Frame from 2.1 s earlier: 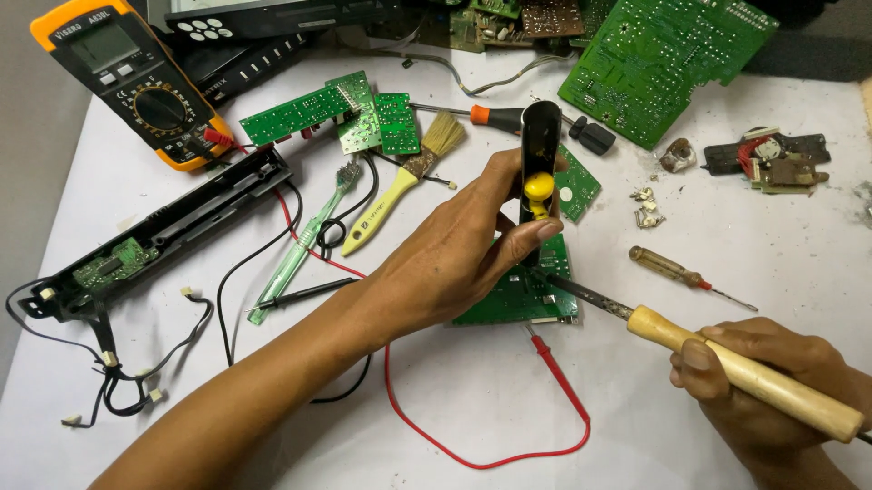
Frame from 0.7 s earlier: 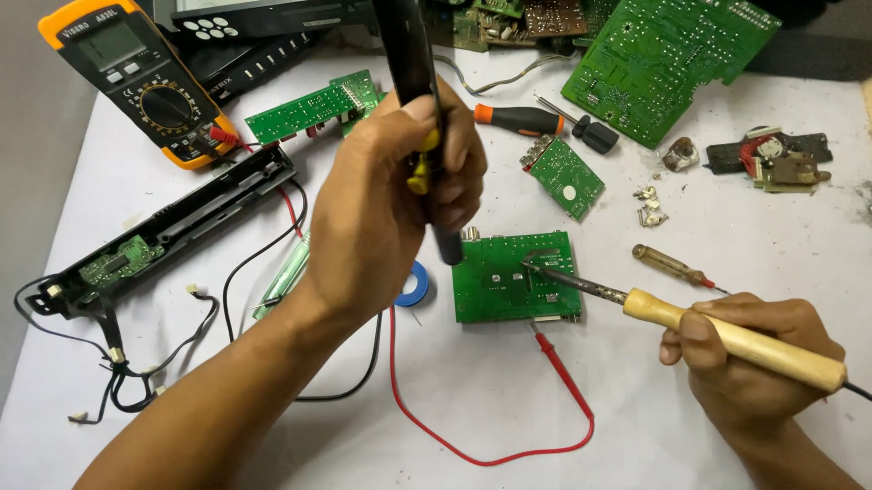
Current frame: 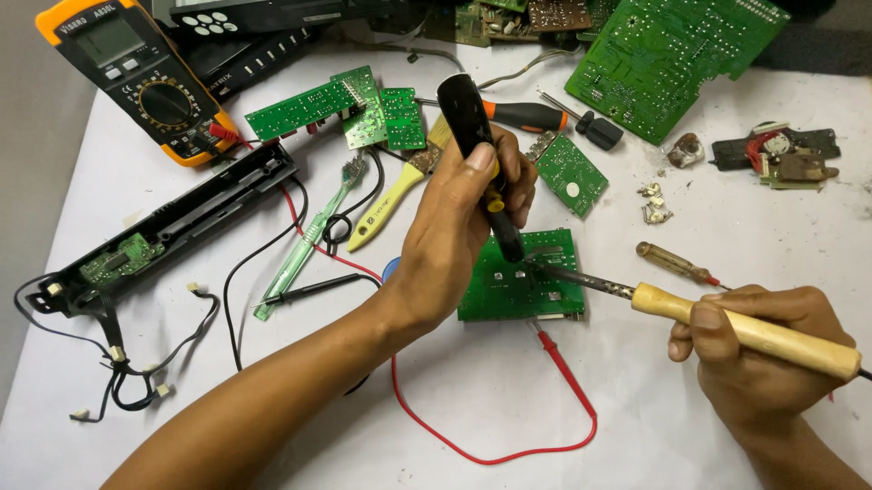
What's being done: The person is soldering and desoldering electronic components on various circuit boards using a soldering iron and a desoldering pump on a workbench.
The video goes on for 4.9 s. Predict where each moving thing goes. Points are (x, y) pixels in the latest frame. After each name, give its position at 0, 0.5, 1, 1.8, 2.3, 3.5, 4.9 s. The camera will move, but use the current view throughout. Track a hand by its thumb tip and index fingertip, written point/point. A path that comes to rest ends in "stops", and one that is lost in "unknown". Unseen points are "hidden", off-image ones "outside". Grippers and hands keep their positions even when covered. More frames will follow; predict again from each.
black and yellow desoldering pump: (482, 171) (488, 172) (496, 176) (494, 173) (497, 177) (490, 159) (503, 134)
wooden-handled soldering iron: (688, 314) (688, 314) (686, 315) (684, 317) (685, 321) (708, 321) (684, 317)
left hand: (486, 152)/(509, 181) (501, 160)/(514, 180) (507, 166)/(521, 185) (504, 161)/(517, 181) (510, 166)/(522, 185) (530, 175)/(518, 142) (543, 163)/(533, 74)
right hand: (697, 290)/(688, 314) (701, 291)/(688, 314) (695, 290)/(684, 317) (692, 292)/(682, 318) (693, 294)/(684, 328) (719, 303)/(723, 322) (691, 294)/(692, 314)

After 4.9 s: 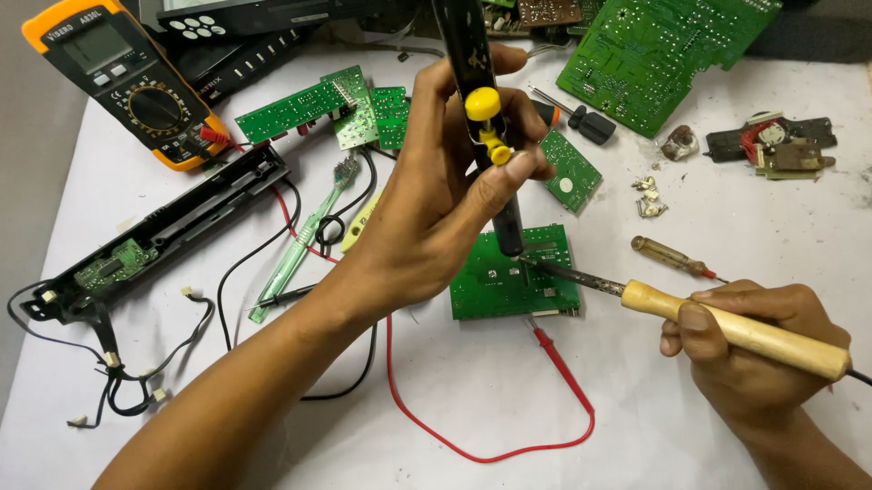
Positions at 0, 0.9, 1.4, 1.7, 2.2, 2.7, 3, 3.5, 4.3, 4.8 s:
black and yellow desoldering pump: (486, 129) (519, 153) (526, 165) (521, 167) (388, 102) (358, 116) (380, 120) (418, 135) (320, 100) (259, 93)
wooden-handled soldering iron: (680, 310) (680, 314) (680, 314) (690, 319) (692, 309) (689, 310) (685, 311) (681, 311) (722, 297) (722, 293)
left hand: (527, 157)/(515, 68) (541, 189)/(546, 138) (548, 199)/(548, 157) (540, 193)/(535, 168) (338, 26)/(413, 108) (328, 59)/(353, 147) (373, 82)/(393, 141) (382, 55)/(418, 187) (239, 2)/(324, 106) unknown
right hand: (686, 286)/(688, 307) (689, 288)/(687, 314) (688, 294)/(693, 309) (701, 298)/(706, 317) (707, 295)/(711, 309) (698, 300)/(709, 312) (695, 293)/(700, 314) (689, 291)/(697, 311) (748, 288)/(765, 292) (749, 287)/(769, 294)

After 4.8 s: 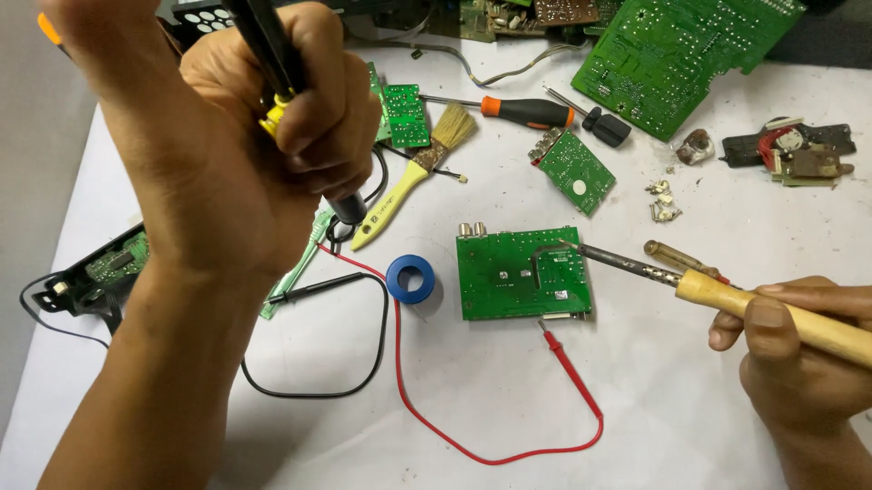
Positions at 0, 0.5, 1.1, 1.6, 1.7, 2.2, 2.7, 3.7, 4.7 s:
black and yellow desoldering pump: (289, 95) (279, 98) (362, 67) (242, 165) (236, 170) (82, 215) (133, 226) (238, 237) (272, 256)
wooden-handled soldering iron: (736, 302) (737, 301) (735, 296) (724, 299) (722, 300) (729, 301) (728, 297) (735, 304) outside
right hand: (764, 297)/(785, 305) (768, 300)/(789, 301) (765, 283)/(776, 289) (746, 285)/(750, 294) (748, 288)/(755, 296) (769, 297)/(769, 294) (764, 294)/(772, 293) (778, 306)/(781, 305) outside

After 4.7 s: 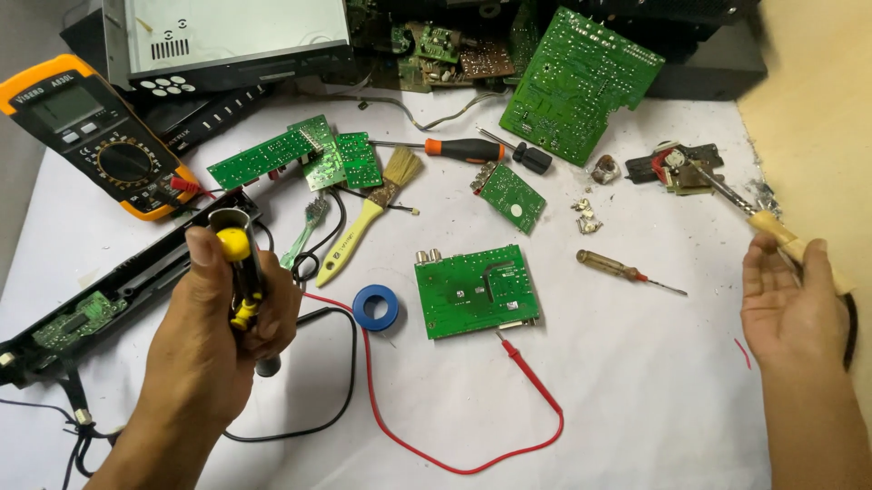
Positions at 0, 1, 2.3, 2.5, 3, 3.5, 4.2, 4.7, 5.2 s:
black and yellow desoldering pump: (249, 293) (405, 345) (417, 331) (425, 337) (426, 333) (434, 351) (433, 364) (434, 359) (393, 334)
wooden-handled soldering iron: (779, 235) (746, 247) stops
left hand: (193, 234)/(259, 319) (429, 362)/(451, 279) (438, 349)/(439, 269) (438, 352)/(460, 279) (437, 347)/(455, 272) (436, 369)/(471, 292) (424, 381)/(471, 302) (426, 382)/(468, 303) (370, 344)/(420, 304)
right hand: (817, 239)/(787, 241) (484, 302)/(484, 274) (464, 275)/(470, 250) (474, 270)/(482, 255) (474, 266)/(483, 247) (492, 283)/(505, 265) (491, 315)/(479, 323) (467, 351)/(470, 353) (534, 331)/(528, 312)

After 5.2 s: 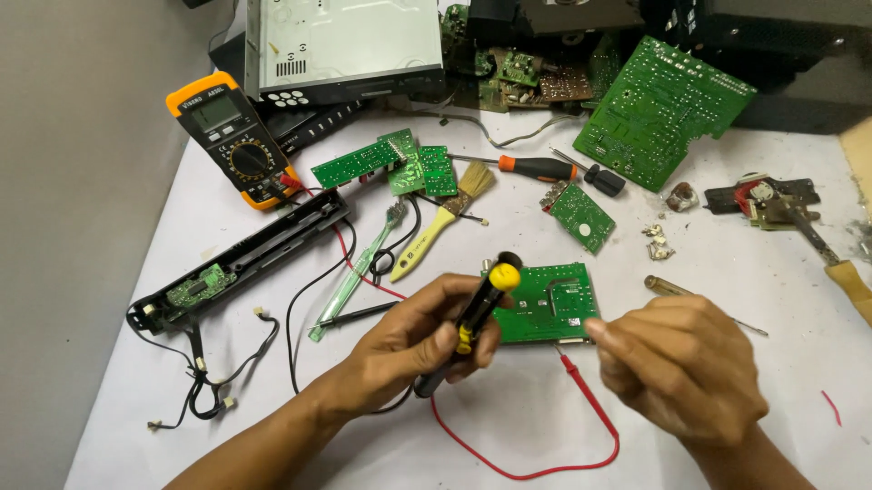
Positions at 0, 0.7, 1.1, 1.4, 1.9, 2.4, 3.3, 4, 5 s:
black and yellow desoldering pump: (467, 327) (379, 303) (384, 298) (387, 299) (375, 292) (372, 269) (706, 438) (759, 443) (387, 215)
wooden-handled soldering iron: (850, 282) (850, 282) (850, 282) (850, 282) (850, 282) (850, 293) (790, 351) (839, 369) outside
left hand: (449, 332)/(492, 304) (388, 269)/(391, 298) (384, 275)/(381, 252) (386, 273)/(391, 260) (386, 275)/(370, 249) (388, 250)/(366, 193) (732, 394)/(788, 392) (765, 390)/(803, 417) (404, 205)/(409, 180)
right hand: (601, 342)/(597, 323) (598, 304)/(590, 294) (596, 304)/(589, 292) (591, 304)/(584, 290) (694, 242)/(688, 229) outside (790, 366)/(803, 355) (722, 453)/(684, 474) outside

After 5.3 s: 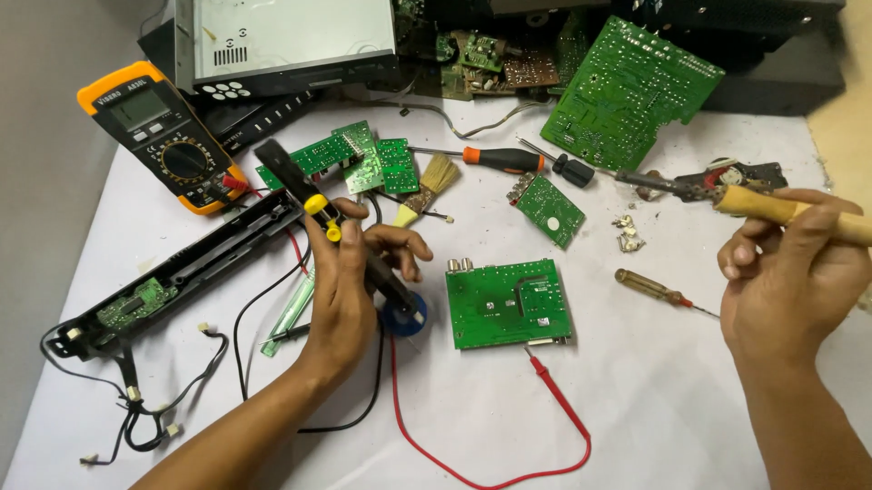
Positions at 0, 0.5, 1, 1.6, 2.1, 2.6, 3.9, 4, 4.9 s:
black and yellow desoldering pump: (343, 231) (385, 190) (398, 202) (373, 228) (373, 214) (374, 209) (389, 210) (377, 207) (399, 239)
wooden-handled soldering iron: (766, 208) (730, 230) (721, 239) (718, 257) (687, 292) (686, 285) (700, 267) (691, 268) (697, 277)
blue solder wire spool: (405, 314) (405, 314) (405, 314) (405, 314) (405, 314) (405, 314) (405, 314) (405, 314) (357, 286)
left hand: (348, 226)/(355, 216) (373, 189)/(417, 170) (371, 181)/(416, 241) (351, 213)/(384, 278) (336, 191)/(393, 247) (340, 187)/(400, 241) (377, 205)/(417, 225) (365, 209)/(409, 220) (413, 248)/(433, 237)
right hand: (831, 199)/(781, 202) (778, 222)/(749, 234) (771, 237)/(751, 244) (778, 258)/(749, 261) (735, 291)/(719, 301) (717, 272)/(709, 290) (725, 257)/(729, 268) (714, 262)/(722, 267) (730, 263)/(725, 277)

